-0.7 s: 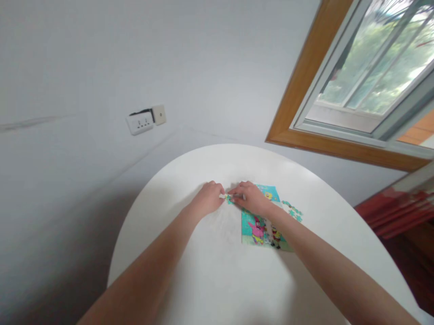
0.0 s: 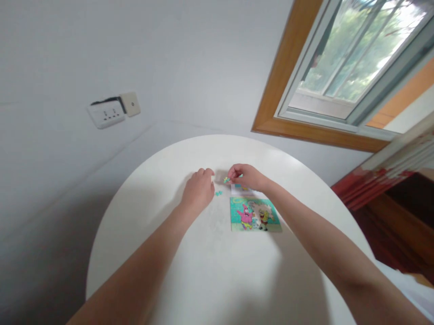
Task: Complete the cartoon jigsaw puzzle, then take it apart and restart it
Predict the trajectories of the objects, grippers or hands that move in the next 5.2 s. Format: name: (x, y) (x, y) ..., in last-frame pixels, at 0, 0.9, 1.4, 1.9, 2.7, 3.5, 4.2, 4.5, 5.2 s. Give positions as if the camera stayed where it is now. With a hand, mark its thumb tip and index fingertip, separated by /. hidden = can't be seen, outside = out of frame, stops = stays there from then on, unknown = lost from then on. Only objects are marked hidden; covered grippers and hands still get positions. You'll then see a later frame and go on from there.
green patterned jigsaw piece: (227, 181) (266, 204) (268, 206) (265, 206) (261, 206) (254, 213) hidden hidden hidden
left hand: (212, 184)/(216, 178) (260, 203)/(258, 209) (258, 204)/(254, 210) (254, 208)/(250, 209) (248, 203)/(245, 203) (248, 210)/(248, 208) (249, 211)/(248, 208) (249, 211)/(249, 209) (214, 194)/(214, 192)
right hand: (233, 183)/(230, 181) (271, 204)/(269, 206) (274, 207)/(270, 211) (270, 210)/(265, 213) (270, 214)/(261, 211) (266, 223)/(258, 217) (279, 210)/(265, 208) (274, 217)/(259, 218) (272, 210)/(262, 207)

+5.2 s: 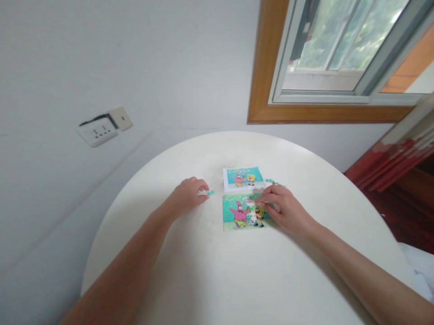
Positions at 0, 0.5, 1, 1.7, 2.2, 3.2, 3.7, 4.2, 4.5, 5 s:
turquoise jigsaw piece: (211, 192) (213, 195) (213, 194) (257, 181) (263, 188) (262, 201) (262, 201) (264, 200) (268, 195) (268, 193)
left hand: (206, 195)/(207, 193) (205, 196)/(208, 194) (208, 197)/(209, 199) (231, 189)/(235, 187) (232, 195)/(237, 194) stops
right hand: (267, 204)/(256, 203) (219, 194)/(213, 191) (220, 194)/(214, 193) (257, 182)/(259, 187) (263, 188)/(263, 191) (266, 204)/(264, 206) (267, 203)/(265, 205) (267, 201)/(268, 205) (268, 191)/(270, 194) (266, 190)/(267, 193)

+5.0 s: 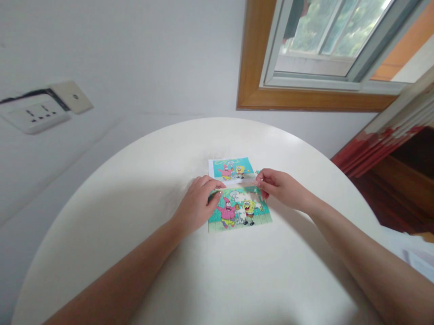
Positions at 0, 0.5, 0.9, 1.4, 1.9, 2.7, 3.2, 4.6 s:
turquoise jigsaw piece: (258, 188) (247, 193) (246, 193) (255, 185) (252, 190) (249, 191) hidden hidden
left hand: (219, 193)/(224, 191) (219, 193)/(224, 190) (219, 193)/(223, 190) (218, 193)/(223, 191) (221, 194)/(225, 190) (246, 226)/(251, 205) stops
right hand: (256, 184)/(257, 188) (251, 192)/(252, 196) (247, 194)/(248, 195) (257, 187)/(256, 189) (258, 191)/(254, 188) (252, 195)/(251, 188) (265, 202)/(262, 194) (272, 167)/(267, 166)

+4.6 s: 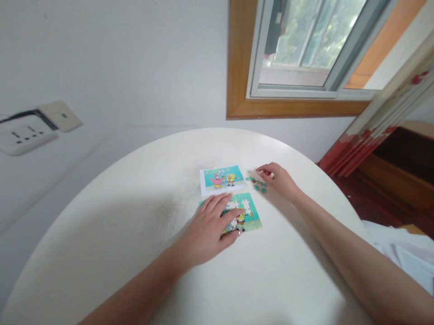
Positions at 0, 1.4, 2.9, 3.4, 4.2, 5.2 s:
turquoise jigsaw piece: (257, 173) (248, 204) (247, 205) hidden hidden hidden
right hand: (261, 173)/(257, 173) (254, 205)/(251, 207) (254, 204)/(248, 205) (272, 188)/(268, 189) (263, 186)/(259, 185) (261, 184)/(255, 183)

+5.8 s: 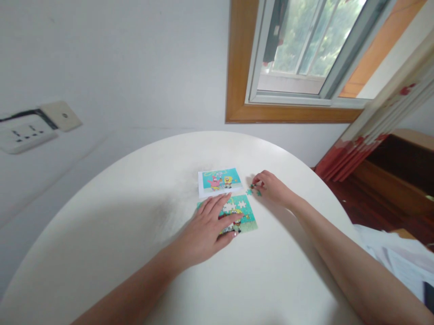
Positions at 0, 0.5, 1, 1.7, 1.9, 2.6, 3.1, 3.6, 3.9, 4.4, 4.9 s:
multicolored jigsaw piece: (253, 186) (252, 183) (247, 183) (241, 199) (241, 202) (241, 202) (242, 196) (239, 199) (236, 199) (236, 199) (230, 211)
left hand: (232, 232)/(241, 217) (233, 233)/(241, 217) (233, 233)/(237, 214) (232, 234)/(231, 210) (231, 233)/(230, 206) (211, 213)/(223, 200) (224, 220)/(224, 199) (232, 231)/(229, 205) (227, 223)/(227, 205) (212, 210)/(221, 203) (213, 210)/(222, 205)
right hand: (259, 187)/(253, 186) (260, 187)/(250, 182) (250, 180)/(247, 179) (243, 199)/(238, 194) (241, 205)/(239, 202) (241, 205)/(240, 201) (245, 196)/(240, 195) (243, 199)/(238, 197) (240, 200)/(236, 199) (239, 200)/(237, 199) (234, 216)/(232, 215)

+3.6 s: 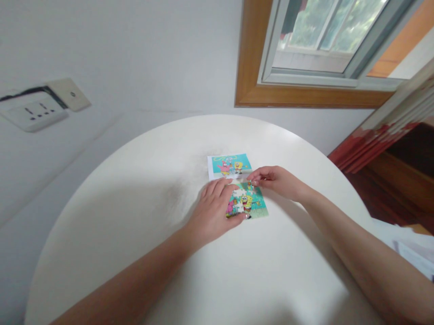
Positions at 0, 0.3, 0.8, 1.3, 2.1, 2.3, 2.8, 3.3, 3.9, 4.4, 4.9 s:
multicolored jigsaw piece: (250, 184) (247, 185) (247, 184) (240, 196) (241, 196) (239, 194) (237, 195) (237, 199) (240, 203) stops
left hand: (242, 215)/(239, 190) (237, 207)/(237, 190) (222, 194)/(231, 188) (223, 195)/(232, 190) (224, 195)/(232, 190) (232, 199)/(236, 197) (231, 193)/(232, 195) (235, 200)/(234, 202) (234, 205)/(242, 200) (234, 206)/(239, 201) (235, 205)/(238, 202)
right hand: (254, 184)/(249, 183) (251, 186)/(247, 184) (250, 185)/(247, 184) (245, 202)/(242, 200) (246, 200)/(247, 199) (245, 197)/(248, 194) (245, 201)/(240, 203) (244, 202)/(241, 204) (247, 204)/(243, 207) (245, 204)/(244, 207) (244, 206)/(243, 206)

